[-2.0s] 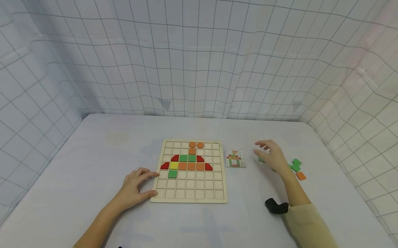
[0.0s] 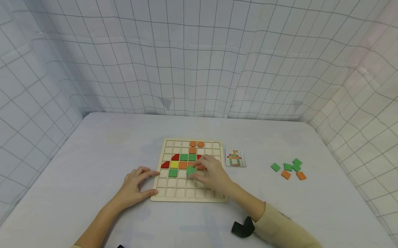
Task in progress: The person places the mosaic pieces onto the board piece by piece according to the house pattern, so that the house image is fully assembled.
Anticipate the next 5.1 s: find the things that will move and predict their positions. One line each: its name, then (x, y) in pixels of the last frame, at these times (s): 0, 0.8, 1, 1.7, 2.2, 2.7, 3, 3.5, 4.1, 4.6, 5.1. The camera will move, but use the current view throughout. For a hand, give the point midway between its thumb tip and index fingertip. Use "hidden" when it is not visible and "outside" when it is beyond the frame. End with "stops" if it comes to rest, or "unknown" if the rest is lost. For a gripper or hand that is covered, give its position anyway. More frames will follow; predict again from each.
green square tile: (191, 171) (171, 182) stops
green square tile: (275, 167) (275, 167) (275, 167) (275, 167) (275, 167) (275, 167) (275, 167) (271, 164) (249, 153) (202, 169) (173, 190)
right hand: (186, 172) (167, 183) (166, 183) (206, 153) (254, 150) (270, 162) (270, 165) (267, 164) (246, 155) (199, 171) (169, 191)

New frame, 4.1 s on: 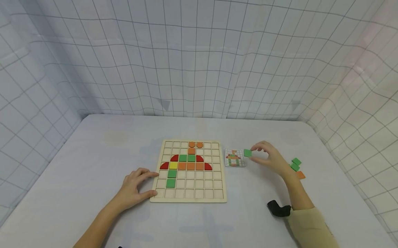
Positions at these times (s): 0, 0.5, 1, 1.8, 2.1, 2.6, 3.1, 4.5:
green square tile: (248, 153) (201, 170) (172, 190) (169, 194) stops
orange square tile: (284, 174) (284, 174) (284, 174) (284, 174) (284, 174) (285, 174) (285, 174) (254, 166)
right hand: (245, 155) (198, 172) (169, 192) (167, 192) (190, 168) (247, 162) (278, 172) (249, 167)

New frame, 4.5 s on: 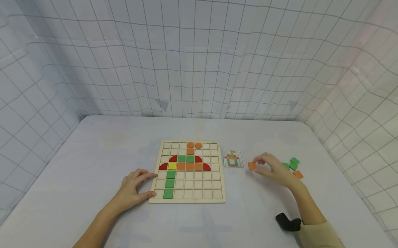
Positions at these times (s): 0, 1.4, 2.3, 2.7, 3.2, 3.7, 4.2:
orange square tile: (252, 166) (179, 194) stops
right hand: (247, 167) (174, 194) (216, 162) (263, 156) (290, 170) stops

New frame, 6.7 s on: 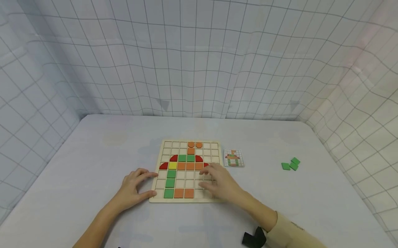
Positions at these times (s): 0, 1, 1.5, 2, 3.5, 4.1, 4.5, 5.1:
green square tile: (285, 166) (285, 166) (286, 165) (285, 163) (204, 170) (199, 174) stops
right hand: (194, 179) (280, 157) (281, 166) (281, 164) (198, 171) (193, 175) (194, 174) (236, 148)

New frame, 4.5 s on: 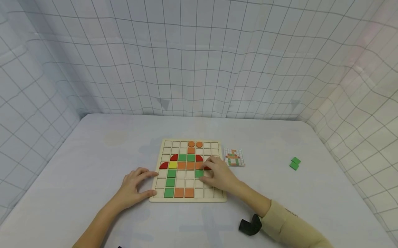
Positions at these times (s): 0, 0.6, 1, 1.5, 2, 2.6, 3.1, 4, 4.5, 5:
green square tile: (296, 161) (296, 161) (296, 161) (296, 161) (296, 161) (296, 160) (275, 143) (204, 178) (199, 183) (200, 183)
right hand: (194, 174) (237, 147) (268, 145) (289, 157) (291, 159) (291, 159) (271, 145) (199, 180) (194, 184) (194, 184)

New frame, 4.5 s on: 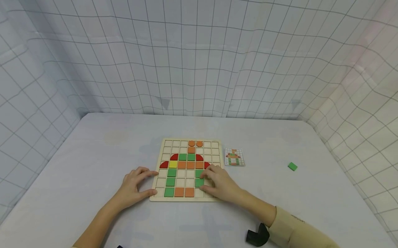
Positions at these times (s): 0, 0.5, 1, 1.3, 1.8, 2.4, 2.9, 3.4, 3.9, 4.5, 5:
green square tile: (292, 166) (292, 166) (292, 166) (292, 166) (292, 166) (292, 166) (290, 166) (290, 163) (270, 149) (218, 169) (200, 186)
right hand: (194, 184) (194, 184) (204, 171) (231, 153) (269, 150) (289, 164) (286, 166) (286, 163) (265, 152) (214, 170) (196, 188)

